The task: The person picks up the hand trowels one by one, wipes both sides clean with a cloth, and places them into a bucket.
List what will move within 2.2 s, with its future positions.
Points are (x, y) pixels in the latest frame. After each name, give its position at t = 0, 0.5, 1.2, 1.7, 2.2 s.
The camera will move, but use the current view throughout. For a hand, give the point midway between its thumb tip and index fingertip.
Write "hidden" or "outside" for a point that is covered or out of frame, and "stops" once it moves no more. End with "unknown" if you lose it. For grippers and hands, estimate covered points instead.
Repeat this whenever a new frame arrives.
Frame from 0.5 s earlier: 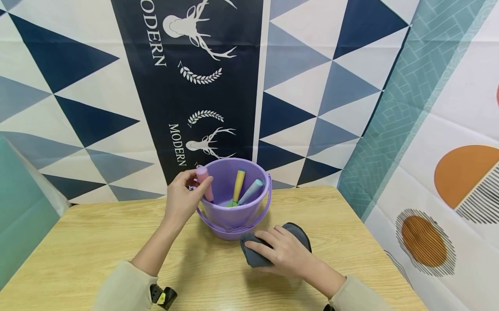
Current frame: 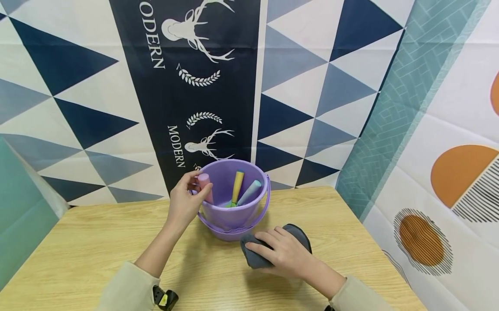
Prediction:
dark gray cloth: (275, 246) (275, 249) (275, 253) (275, 256) (277, 259)
right hand: (259, 258) (259, 262) (261, 267) (261, 271) (262, 272)

